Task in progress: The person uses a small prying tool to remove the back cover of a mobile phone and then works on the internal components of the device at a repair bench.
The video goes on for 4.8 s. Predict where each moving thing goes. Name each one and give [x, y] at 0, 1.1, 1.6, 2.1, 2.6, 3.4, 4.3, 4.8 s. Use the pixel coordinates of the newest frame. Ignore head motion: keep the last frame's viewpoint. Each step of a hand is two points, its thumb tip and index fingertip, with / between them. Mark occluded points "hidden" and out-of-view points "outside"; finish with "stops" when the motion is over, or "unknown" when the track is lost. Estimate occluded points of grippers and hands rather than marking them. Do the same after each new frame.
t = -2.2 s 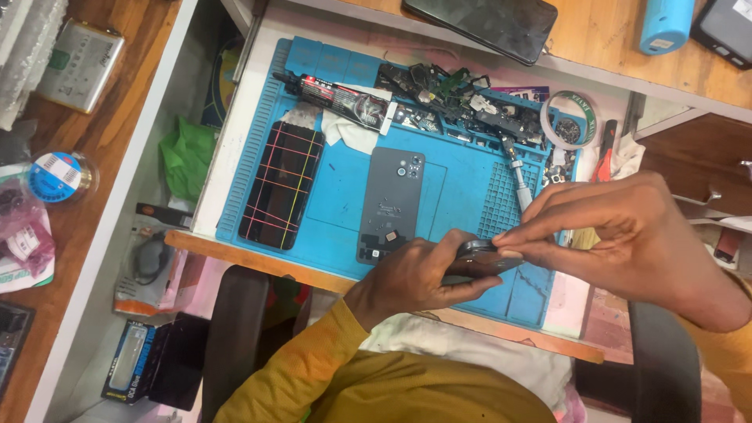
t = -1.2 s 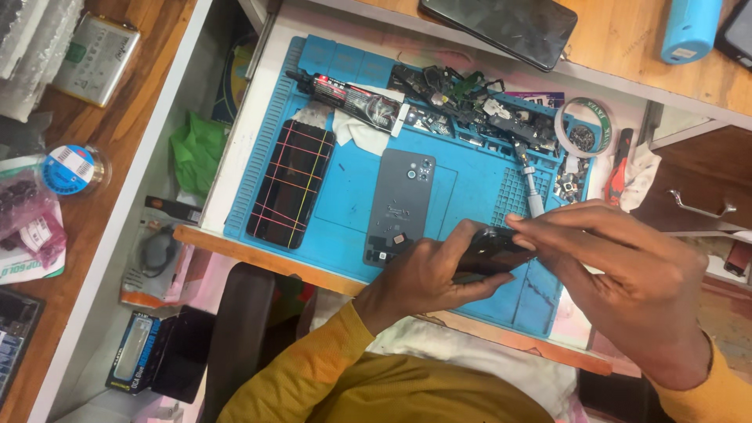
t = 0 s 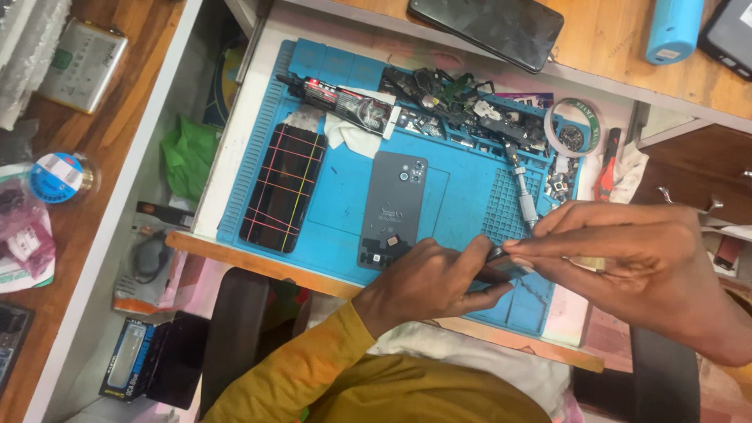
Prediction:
black smartphone with blue-grey edges: [498, 263] [506, 251] [472, 236] [431, 218] [437, 221] [431, 240] [420, 244] [414, 232]
small black prying pick: hidden hidden hidden [523, 253] [542, 275] [539, 286] [519, 276] [509, 277]
left hand: [506, 293]/[484, 259] [499, 283]/[464, 212] [481, 232]/[447, 200] [461, 212]/[402, 173] [464, 210]/[404, 172] [471, 238]/[374, 197] [478, 241]/[372, 199] [465, 229]/[378, 186]
right hand: [544, 266]/[523, 244] [533, 245]/[572, 223] [544, 257]/[575, 280] [531, 256]/[510, 237] [546, 272]/[555, 257] [547, 316]/[561, 301] [533, 286]/[543, 280] [527, 289]/[532, 274]

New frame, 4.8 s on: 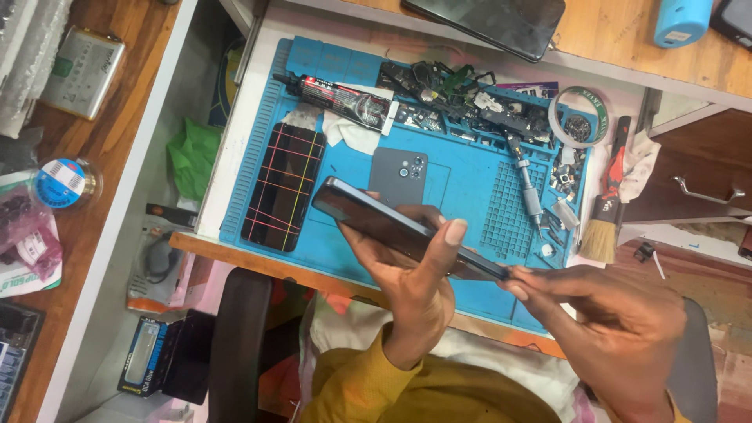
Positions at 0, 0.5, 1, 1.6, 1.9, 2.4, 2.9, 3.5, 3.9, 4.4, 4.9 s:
black smartphone with blue-grey edges: [409, 230] [406, 231] [406, 241] [412, 229] [408, 229] [414, 226] [424, 226] [422, 224] [432, 229] [431, 229] [441, 237]
small black prying pick: [508, 275] [503, 270] [497, 265] [489, 259] [483, 262] [475, 267] [481, 268] [485, 264] [488, 261] hidden hidden
left hand: [461, 227]/[373, 185] [457, 231]/[358, 182] [465, 241]/[359, 201] [470, 229]/[398, 192] [468, 230]/[399, 189] [464, 226]/[416, 187] [475, 232]/[432, 189] [447, 210]/[415, 181] [449, 217]/[418, 190] [447, 221]/[424, 196] [462, 231]/[431, 197]
right hand: [526, 287]/[532, 271] [519, 277]/[523, 248] [502, 285]/[503, 270] [501, 273]/[502, 251] [493, 271]/[496, 255] [491, 280]/[484, 264] [495, 282]/[492, 269] [486, 277]/[491, 260] [501, 271]/[503, 250] [490, 270]/[497, 259] [504, 263]/[503, 247]

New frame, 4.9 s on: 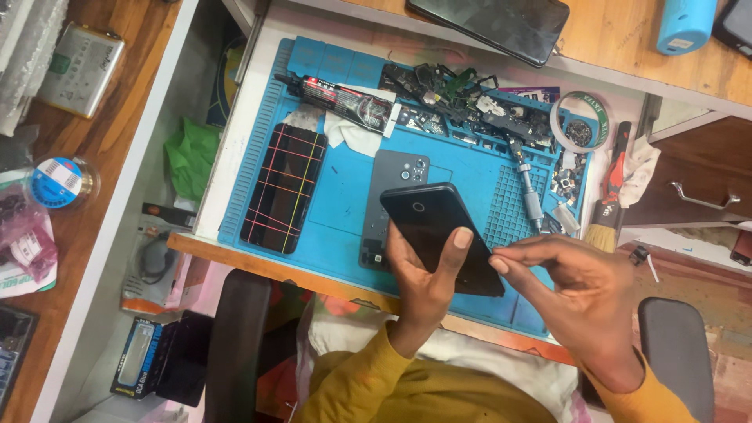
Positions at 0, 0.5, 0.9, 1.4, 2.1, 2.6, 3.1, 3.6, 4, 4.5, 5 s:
black smartphone with blue-grey edges: [442, 239] [437, 239] [445, 242] [444, 244] [447, 248] [429, 241] [420, 224] [433, 228] [440, 223] [450, 233] [452, 240]
left hand: [464, 233]/[432, 199] [473, 238]/[441, 212] [475, 238]/[442, 203] [480, 244]/[446, 209] [473, 240]/[447, 204] [436, 216]/[424, 187] [432, 204]/[404, 175] [465, 215]/[420, 172] [487, 225]/[431, 177] [504, 306]/[453, 178] [486, 313]/[453, 176]
right hand: [504, 265]/[504, 249] [498, 276]/[503, 260] [504, 270]/[504, 256] [503, 277]/[507, 265] [498, 271]/[499, 260] [499, 260]/[498, 244] [496, 289]/[485, 264] [496, 297]/[497, 266] [507, 289]/[508, 261] [497, 309]/[510, 282] [489, 311]/[494, 275]

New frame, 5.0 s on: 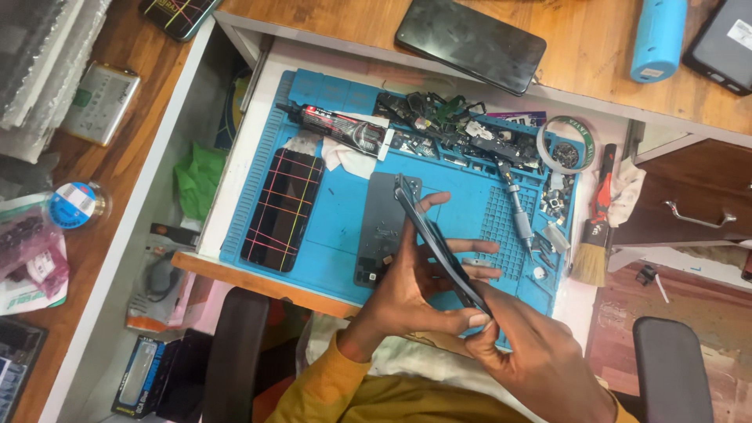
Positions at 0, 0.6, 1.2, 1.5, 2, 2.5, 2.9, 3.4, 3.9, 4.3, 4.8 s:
black smartphone with blue-grey edges: [444, 253] [452, 242] [462, 243] [456, 241] [452, 239] [457, 239] [469, 246] [466, 246] [472, 251] [467, 250] [480, 266]
left hand: [475, 320]/[443, 194] [494, 307]/[433, 204] [498, 308]/[448, 208] [492, 307]/[441, 203] [485, 309]/[426, 204] [485, 311]/[438, 206] [493, 315]/[443, 208] [487, 318]/[452, 213] [486, 324]/[458, 221] [483, 325]/[457, 218] [497, 341]/[468, 227]
right hand: [481, 320]/[484, 286] [485, 292]/[486, 254] [491, 295]/[494, 253] [485, 288]/[487, 251] [480, 279]/[485, 249] [480, 273]/[487, 247] [491, 262]/[493, 229] [485, 261]/[483, 229] [488, 267]/[498, 243] [488, 266]/[499, 239] [509, 255]/[503, 229]

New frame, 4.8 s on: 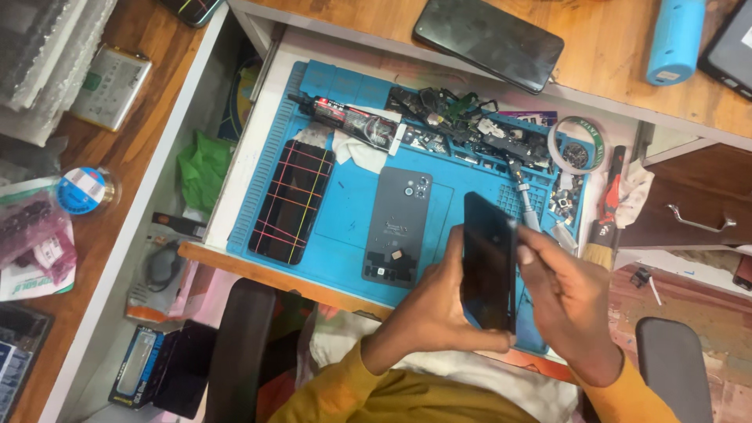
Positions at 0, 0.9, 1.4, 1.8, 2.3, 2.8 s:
black smartphone with blue-grey edges: [490, 263] [505, 260] [493, 251] [495, 253] [496, 256] [454, 246]
left hand: [507, 339]/[478, 224] [512, 336]/[458, 201] [504, 334]/[451, 199] [504, 338]/[454, 205] [492, 343]/[448, 212] [468, 307]/[433, 186]
right hand: [520, 253]/[514, 227] [531, 263]/[534, 244] [526, 251]/[537, 213] [531, 245]/[531, 200] [531, 247]/[531, 198] [494, 288]/[499, 226]

